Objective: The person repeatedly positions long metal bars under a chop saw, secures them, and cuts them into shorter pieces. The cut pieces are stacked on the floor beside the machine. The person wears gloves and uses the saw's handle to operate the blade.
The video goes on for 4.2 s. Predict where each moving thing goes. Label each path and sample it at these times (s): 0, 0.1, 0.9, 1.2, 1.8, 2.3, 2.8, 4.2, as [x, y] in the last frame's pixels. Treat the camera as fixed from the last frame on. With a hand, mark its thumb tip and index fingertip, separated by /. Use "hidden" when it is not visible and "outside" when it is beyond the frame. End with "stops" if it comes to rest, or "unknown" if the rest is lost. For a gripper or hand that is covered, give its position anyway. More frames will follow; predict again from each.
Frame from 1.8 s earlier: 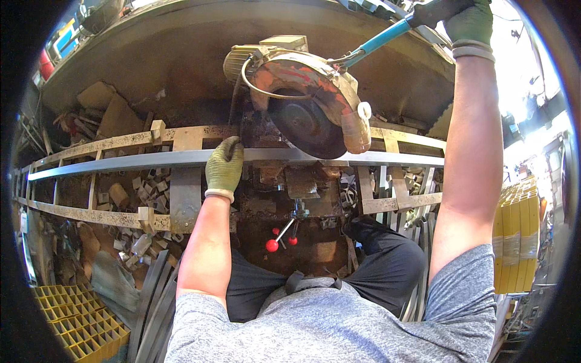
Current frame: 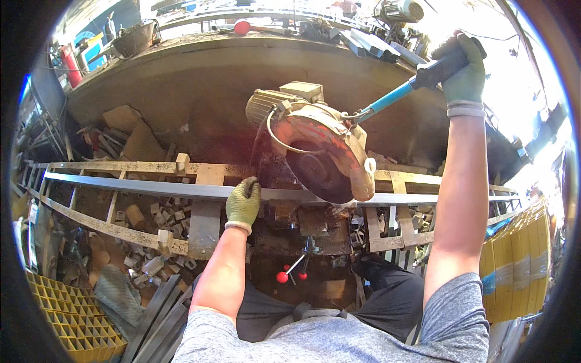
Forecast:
chop saw head with blue handle: [320, 141] [320, 140] [319, 142] [319, 143] [322, 147] [323, 151] [338, 155] [327, 156]
long square metal bar: [286, 195] [286, 195] [289, 195] [288, 195] [285, 194] [296, 195] [305, 195] [300, 195]
left hand: [257, 184]/[254, 179] [257, 184]/[254, 179] [255, 184]/[252, 179] [255, 184]/[252, 179] [255, 183]/[253, 179] [253, 183]/[249, 178] [246, 182]/[243, 176] [252, 183]/[247, 178]
right hand: [459, 36]/[456, 33] [460, 38]/[456, 34] [432, 69]/[451, 75] [463, 62]/[463, 58] [489, 87]/[480, 76] [497, 113]/[491, 100] [498, 113]/[488, 110] [505, 148]/[498, 142]

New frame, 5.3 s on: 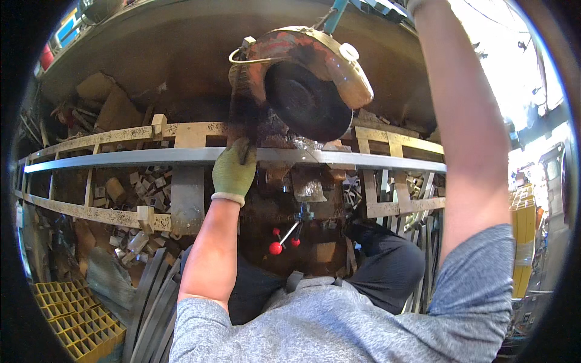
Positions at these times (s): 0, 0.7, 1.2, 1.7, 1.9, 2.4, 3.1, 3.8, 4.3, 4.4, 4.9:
long square metal bar: [290, 155] [419, 166] stops
shorter square metal bar: hidden [166, 159] [166, 159] [162, 157] [170, 155] [192, 201] [213, 214] [230, 332] outside outside [156, 361]
left hand: [251, 147]/[246, 141] [284, 233]/[273, 231] [324, 220]/[337, 228] [209, 162]/[210, 165] [209, 145]/[213, 152] [231, 190]/[236, 190] [102, 217]/[119, 198] outside outside/[154, 354] outside/[153, 350] [141, 342]/[145, 337]
right hand: outside [283, 230]/[282, 226] [332, 241]/[325, 225] [363, 218]/[356, 210] [351, 222]/[344, 212] [295, 208]/[293, 179] [298, 208]/[295, 179] [298, 216]/[300, 186] [301, 206]/[279, 195] [290, 213]/[268, 202] [207, 265]/[178, 260]

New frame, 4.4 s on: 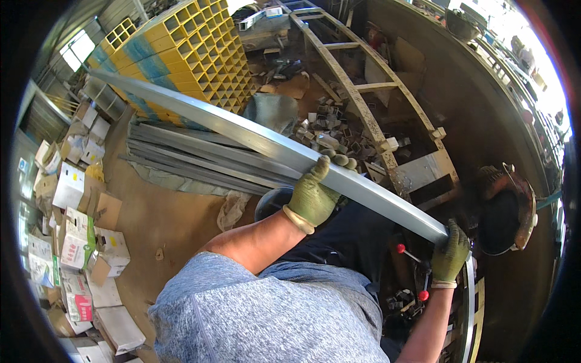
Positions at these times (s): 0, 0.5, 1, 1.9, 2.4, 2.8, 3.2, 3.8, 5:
long square metal bar: [471, 304] [471, 304] [471, 304] [471, 304] [475, 335] [471, 338] [469, 333] [461, 285] [448, 221]
shorter square metal bar: [277, 147] [270, 160] [248, 150] hidden hidden hidden hidden hidden hidden
left hand: [323, 160]/[333, 155] [257, 148]/[263, 152] [292, 156]/[299, 160] [390, 157]/[397, 152] [469, 296]/[479, 289] [465, 300]/[466, 298] [456, 290]/[470, 290] [420, 153]/[432, 158] [434, 193]/[449, 190]
right hand: [445, 241]/[451, 222] [385, 199]/[382, 175] [320, 177]/[318, 154] [464, 308]/[463, 308] [466, 318]/[466, 312] [467, 332]/[469, 323] [468, 320]/[460, 315] [453, 288]/[456, 284] [453, 287]/[457, 281]

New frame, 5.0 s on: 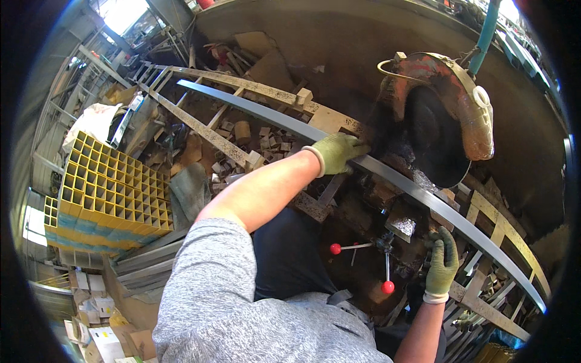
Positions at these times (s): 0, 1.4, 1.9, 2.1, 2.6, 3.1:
vise handwheel with red knobs: [383, 245] [383, 245] [379, 244] [384, 244] [374, 242] [370, 238]
long square metal bar: [386, 172] [373, 166] [413, 190] stops
left hand: [346, 159]/[360, 142] [281, 128]/[296, 116] [342, 157]/[355, 144] [344, 156]/[357, 143] [345, 158]/[357, 141] [359, 235]/[356, 249]
right hand: [437, 244]/[439, 231] [431, 246]/[434, 233] [380, 284]/[390, 260] [385, 282]/[391, 277] [340, 260]/[345, 251] [341, 270]/[374, 259]

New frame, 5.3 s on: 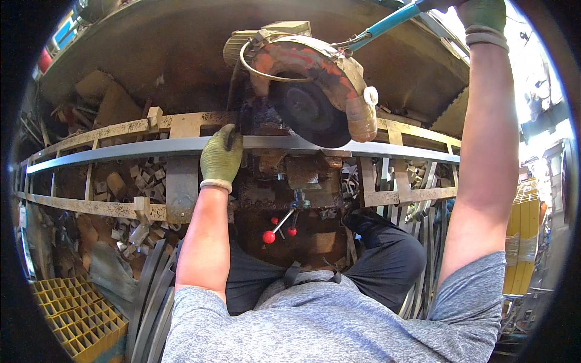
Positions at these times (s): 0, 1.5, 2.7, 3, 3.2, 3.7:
chop saw head with blue handle: hidden [315, 83] hidden hidden [312, 94] [348, 96]
left hand: [238, 135]/[230, 126] [234, 133]/[227, 125] [240, 130]/[233, 123] [239, 133]/[232, 124] [233, 133]/[227, 125] [224, 132]/[218, 126]

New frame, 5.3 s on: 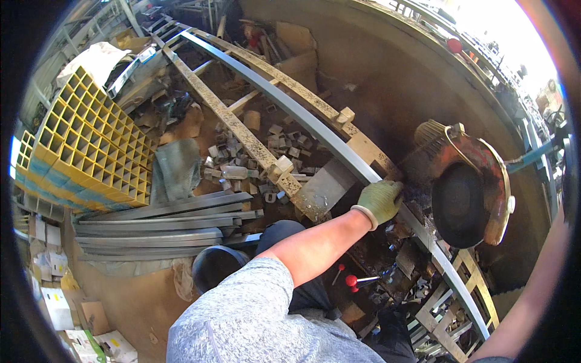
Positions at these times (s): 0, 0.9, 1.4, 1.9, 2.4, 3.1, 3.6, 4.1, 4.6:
long square metal bar: [404, 213] [472, 306] stops
shorter square metal bar: hidden [345, 151] [345, 151] [345, 151] [346, 149] [339, 181] [347, 208] [336, 269] [143, 276]
left hand: [400, 196]/[397, 190] [363, 284]/[357, 272] [363, 283]/[353, 276] [369, 309]/[367, 310] [371, 166]/[368, 175] [307, 140]/[320, 146] [285, 156]/[305, 149] [255, 305]/[287, 245] [225, 292]/[223, 269]
right hand: [550, 118]/[552, 121] [355, 284]/[362, 277] [375, 298]/[378, 293] [391, 297]/[393, 282] [399, 307]/[401, 294] [380, 243]/[393, 223] [389, 255]/[405, 235] [386, 267]/[414, 248] [385, 268]/[387, 248]

